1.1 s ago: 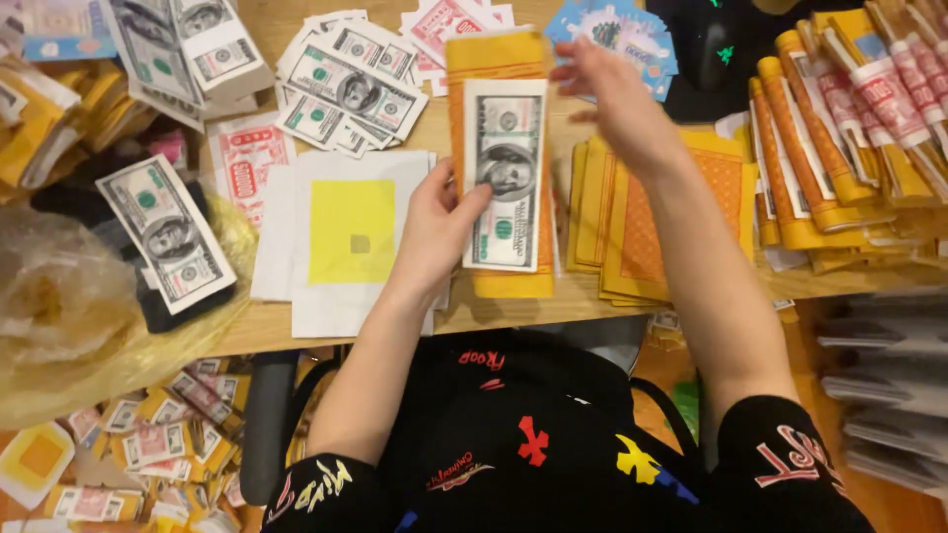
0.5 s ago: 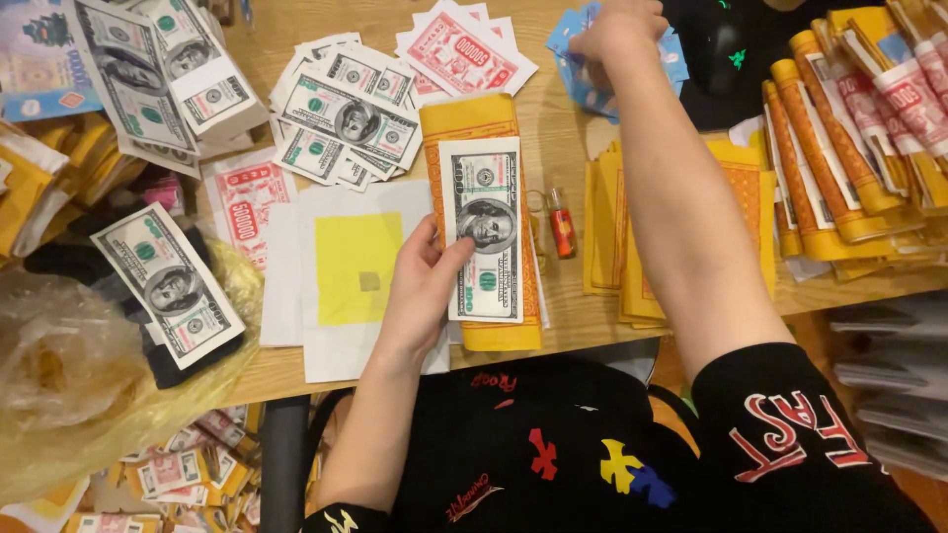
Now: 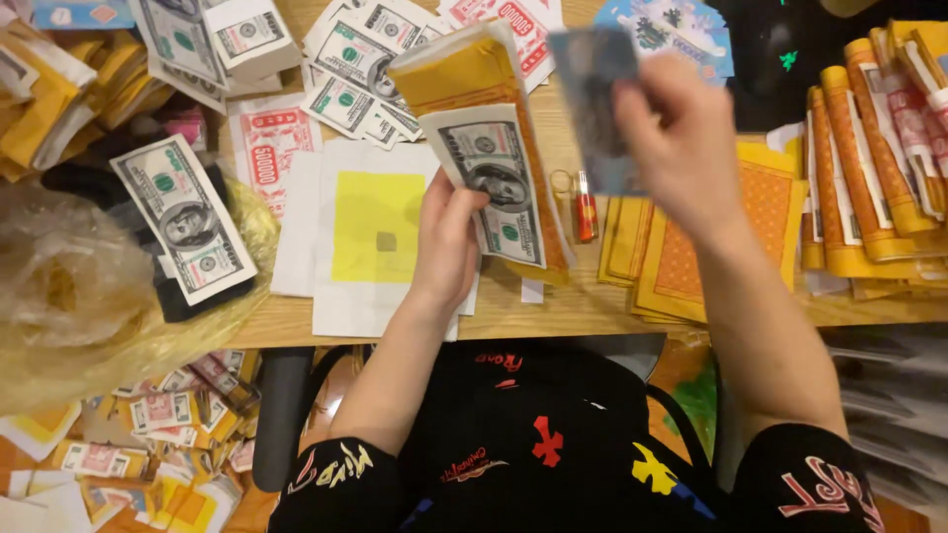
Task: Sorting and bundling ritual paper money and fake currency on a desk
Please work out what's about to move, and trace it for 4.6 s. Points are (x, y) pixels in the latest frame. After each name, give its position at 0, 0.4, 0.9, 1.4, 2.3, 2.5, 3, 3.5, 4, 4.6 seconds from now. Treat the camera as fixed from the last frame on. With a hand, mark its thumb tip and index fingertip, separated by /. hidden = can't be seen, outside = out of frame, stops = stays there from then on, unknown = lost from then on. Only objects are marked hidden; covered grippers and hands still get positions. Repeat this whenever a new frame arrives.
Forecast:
yellow joss paper stack with fake dollar bill: (486, 160) (491, 178) (385, 188) (374, 169) (469, 195) (438, 178) (443, 171) (472, 197) (377, 192) (427, 219)
blue fake banknote: (597, 111) (521, 146) (411, 144) (403, 104) hidden hidden hidden hidden hidden hidden
red and white 500000 note: (511, 30) (511, 30) (486, 10) outside (526, 202) (500, 180) (508, 186) (490, 249) (421, 224) (455, 255)
left hand: (484, 193)/(484, 155) (478, 205)/(487, 163) (380, 217)/(385, 175) (370, 202)/(368, 151) (445, 194)/(455, 158) (436, 197)/(422, 166) (449, 214)/(416, 180) (469, 238)/(449, 195) (373, 220)/(352, 162) (419, 235)/(416, 187)
right hand: (612, 89)/(606, 96) (523, 170)/(506, 192) (480, 43)/outside outside (522, 237)/(494, 207) (541, 247)/(494, 219) (466, 277)/(503, 169) (527, 228)/(534, 183) (581, 157)/(566, 137) (567, 174)/(576, 176)

